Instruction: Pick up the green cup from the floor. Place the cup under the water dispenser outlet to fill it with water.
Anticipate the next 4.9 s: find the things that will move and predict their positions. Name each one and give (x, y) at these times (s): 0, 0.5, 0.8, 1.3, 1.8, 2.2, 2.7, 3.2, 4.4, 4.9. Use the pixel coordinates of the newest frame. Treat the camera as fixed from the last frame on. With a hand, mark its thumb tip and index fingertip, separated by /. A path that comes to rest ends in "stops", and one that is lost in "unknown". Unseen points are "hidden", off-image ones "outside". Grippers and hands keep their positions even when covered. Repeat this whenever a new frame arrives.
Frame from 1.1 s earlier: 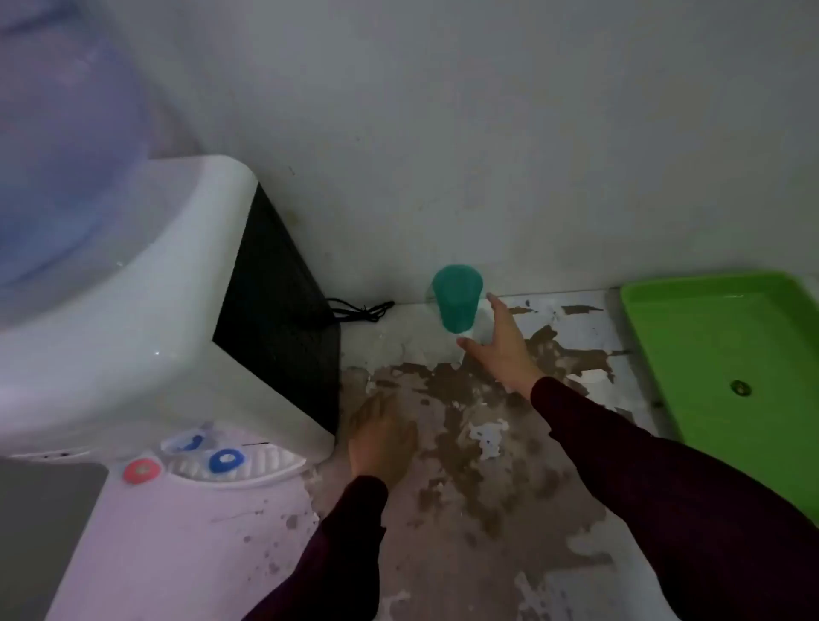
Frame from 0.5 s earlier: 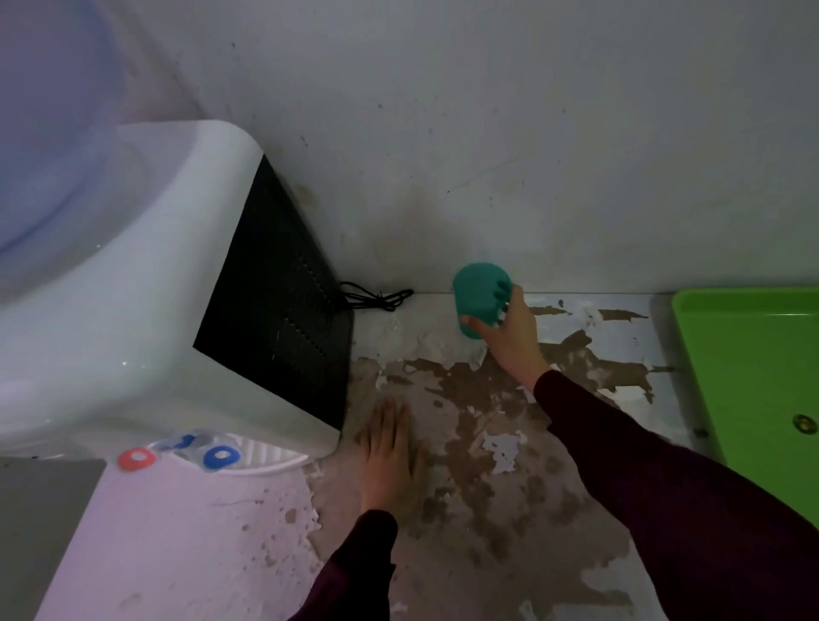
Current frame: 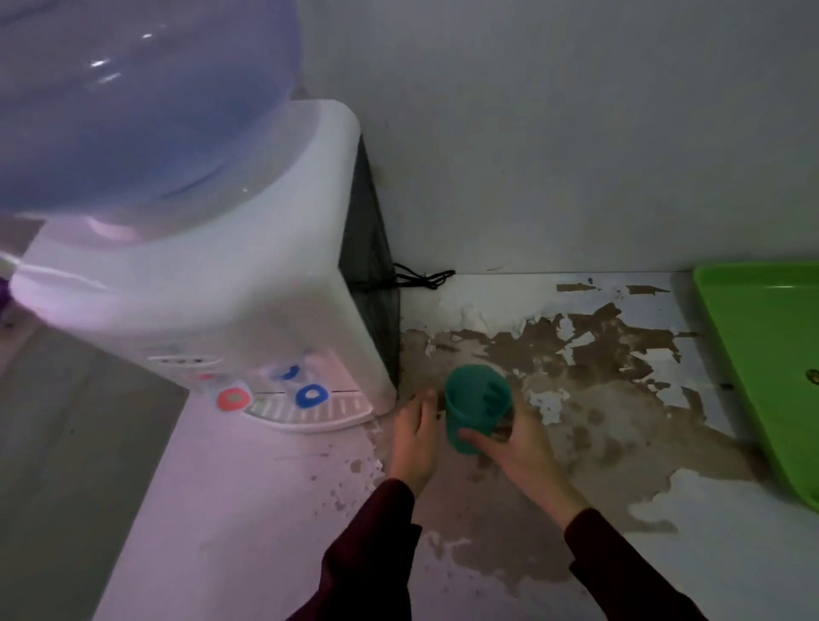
green plastic cup: (476, 405) (326, 446) (310, 426) (316, 404) stops
blue and white dispenser tap lever: (308, 392) (308, 392) (308, 392) (308, 392) (308, 392) (315, 393) (291, 400) (291, 399) (298, 396) (300, 395)
left hand: (432, 393)/(451, 394) (352, 459)/(319, 425) (337, 433)/(303, 403) (342, 420)/(300, 379) (291, 403)/(284, 387) (293, 392)/(294, 408) (261, 399)/(279, 410) stops
right hand: (457, 430)/(482, 385) (326, 467)/(319, 430) (358, 423)/(368, 398) (320, 342)/(357, 303) (331, 342)/(363, 299) (333, 349)/(365, 299) (333, 347)/(369, 298) (333, 348)/(367, 298) stops

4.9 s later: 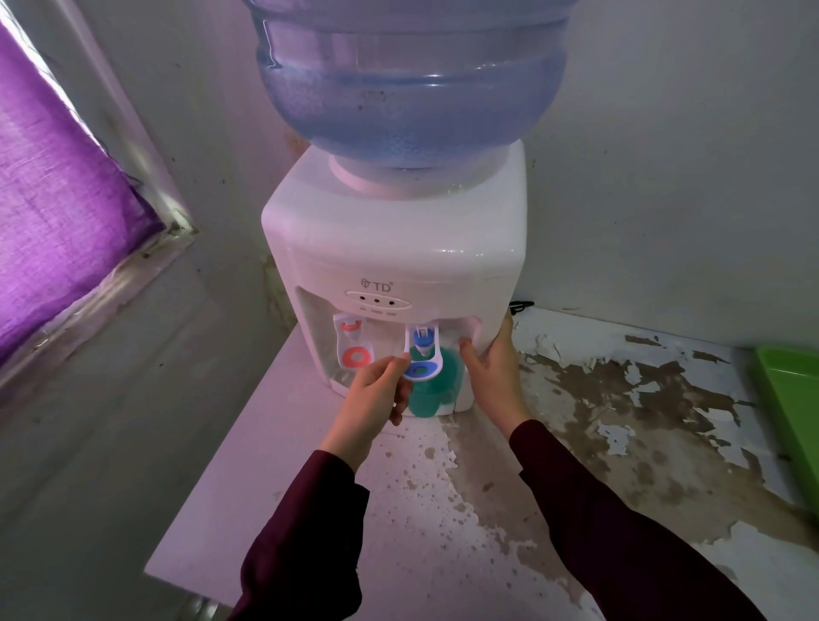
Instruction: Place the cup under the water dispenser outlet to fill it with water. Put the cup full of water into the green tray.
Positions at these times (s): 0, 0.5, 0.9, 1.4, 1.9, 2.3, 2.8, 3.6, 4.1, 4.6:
green plastic cup: (433, 383) (433, 383) (433, 383) (433, 383) (433, 383) (428, 380) (430, 400) (784, 444) outside outside
left hand: (406, 352)/(424, 370) (407, 351)/(424, 372) (407, 355)/(418, 371) (411, 354)/(417, 364) (414, 354)/(415, 359) (452, 390)/(418, 352) (451, 420)/(421, 381) (811, 486)/(767, 416) outside outside
right hand: (462, 336)/(494, 299) (461, 337)/(495, 300) (461, 338)/(495, 299) (462, 338)/(496, 300) (461, 339)/(494, 302) (460, 338)/(494, 301) (443, 436)/(471, 386) (742, 460)/(799, 428) outside outside

